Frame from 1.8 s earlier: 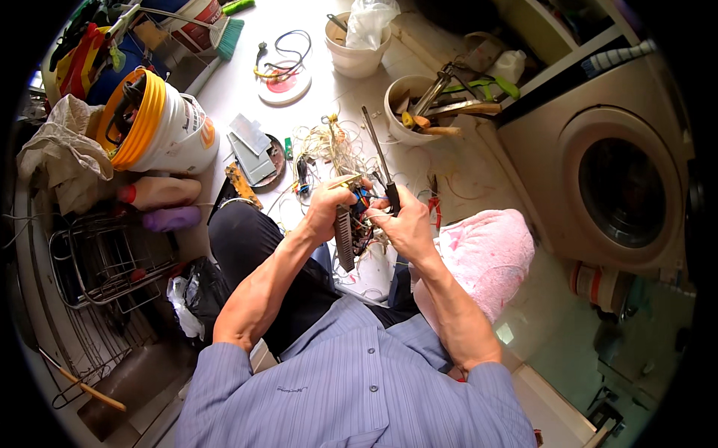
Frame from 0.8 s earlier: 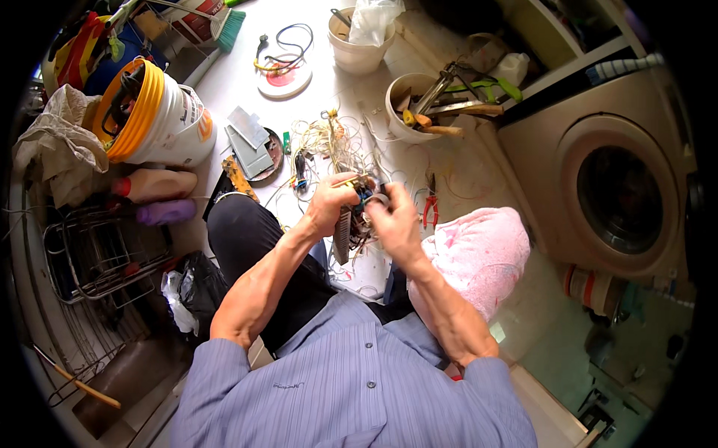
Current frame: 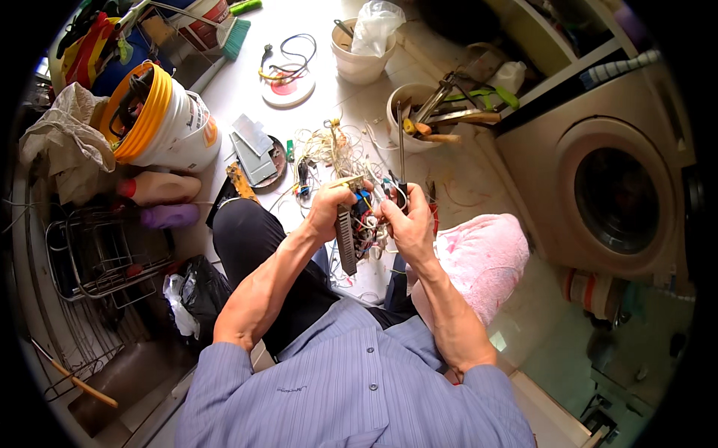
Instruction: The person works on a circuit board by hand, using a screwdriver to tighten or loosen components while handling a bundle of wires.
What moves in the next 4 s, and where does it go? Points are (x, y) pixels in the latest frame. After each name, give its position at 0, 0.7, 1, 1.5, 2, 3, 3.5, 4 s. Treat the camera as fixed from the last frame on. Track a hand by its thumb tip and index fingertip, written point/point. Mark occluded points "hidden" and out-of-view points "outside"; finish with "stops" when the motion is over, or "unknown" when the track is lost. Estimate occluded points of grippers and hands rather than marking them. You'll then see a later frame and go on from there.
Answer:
circuit board with ribbed heat sink: (355, 226) (361, 225) (359, 224) (362, 226) (364, 225) (378, 220) (375, 224) (379, 228)
long black-handled screwdriver: (402, 162) (388, 170) (361, 181) (362, 188) (433, 174) (425, 176) (434, 176) (443, 174)
bundle of multicolored wires with connectors: (381, 211) (384, 205) (375, 201) (376, 204) (400, 210) (407, 204) stops
left hand: (350, 198)/(368, 188) (360, 197)/(376, 190) (362, 196)/(378, 190) (366, 201)/(385, 195) (358, 195)/(376, 187) (393, 210)/(399, 201) (377, 181)/(391, 181) (363, 175)/(387, 179)
right hand: (385, 198)/(391, 195) (385, 197)/(391, 191) (371, 205)/(379, 197) (385, 210)/(388, 201) (411, 208)/(417, 209) (404, 212)/(402, 205) (412, 204)/(412, 197) (421, 203)/(417, 189)

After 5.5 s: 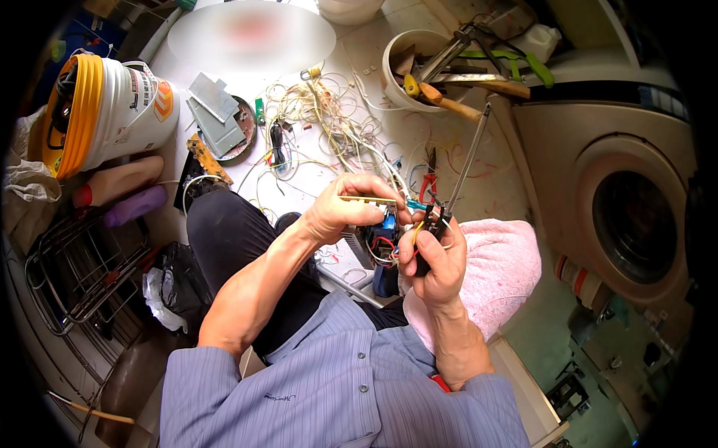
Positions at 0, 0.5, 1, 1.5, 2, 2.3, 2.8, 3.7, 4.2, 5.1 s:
circuit board with ribbed heat sink: (376, 235) (374, 233) (378, 226) (375, 218) (341, 203) (309, 174) (294, 158) (354, 196) (363, 207) (336, 195)
long black-handled screwdriver: (458, 188) (452, 187) (465, 190) (466, 192) (446, 181) (411, 209) (361, 230) (333, 268) stops
bundle of multicolored wires with connectors: (415, 221) (411, 219) (420, 214) (416, 213) (380, 197) (364, 185) (346, 154) (401, 188) (382, 210) (373, 217)
left hand: (379, 215)/(398, 201) (376, 202)/(395, 196) (370, 166)/(393, 164) (362, 156)/(393, 179) (323, 136)/(353, 153) (274, 107)/(309, 119) (232, 103)/(272, 102) (350, 131)/(384, 148) (382, 161)/(386, 177) (320, 126)/(342, 146)
right hand: (425, 230)/(413, 215) (422, 226)/(410, 211) (447, 213)/(436, 201) (446, 202)/(443, 191) (426, 200)/(431, 187) (404, 221)/(407, 218) (369, 255)/(377, 245) (374, 219)/(376, 200) (365, 220)/(373, 227) (357, 262)/(366, 267)

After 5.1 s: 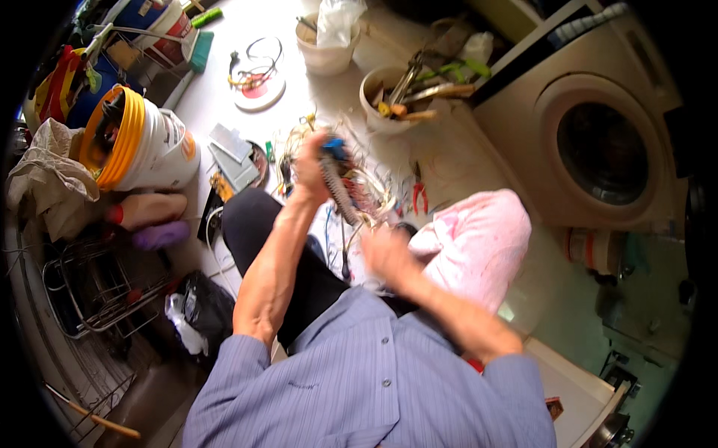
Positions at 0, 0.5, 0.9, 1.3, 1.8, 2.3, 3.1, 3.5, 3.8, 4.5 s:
circuit board with ribbed heat sink: (340, 179) (341, 186) (349, 191) (355, 195) (350, 188) (347, 188) (346, 180) (353, 193) (359, 197) (362, 205)
bundle of multicolored wires with connectors: (372, 199) (379, 197) (383, 199) (379, 204) (372, 200) (383, 205) (374, 208) (372, 216) (376, 218) (378, 222)
left hand: (323, 129)/(340, 143) (320, 134)/(349, 149) (334, 137)/(363, 154) (339, 144)/(369, 159) (344, 143)/(363, 153) (323, 138)/(352, 147) (327, 129)/(352, 139) (343, 140)/(365, 152) (353, 147)/(371, 159) (348, 152)/(368, 165)
right hand: (366, 240)/(374, 245) (415, 183)/(410, 189) (434, 172)/(436, 157) (381, 197)/(379, 185) (364, 208)/(363, 215) (400, 181)/(394, 187) (373, 217)/(379, 213) (367, 204)/(367, 201) (371, 202)/(373, 204) (373, 201)/(380, 202)

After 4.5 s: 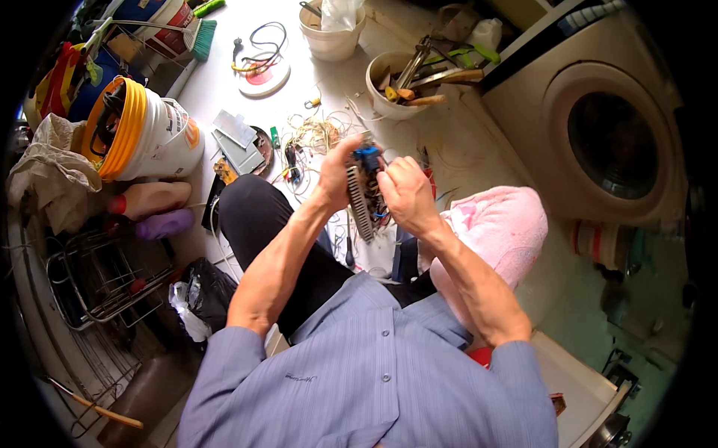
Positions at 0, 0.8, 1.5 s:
right hand: (378, 186)/(386, 187) (380, 208)/(391, 211) (366, 225)/(373, 227)

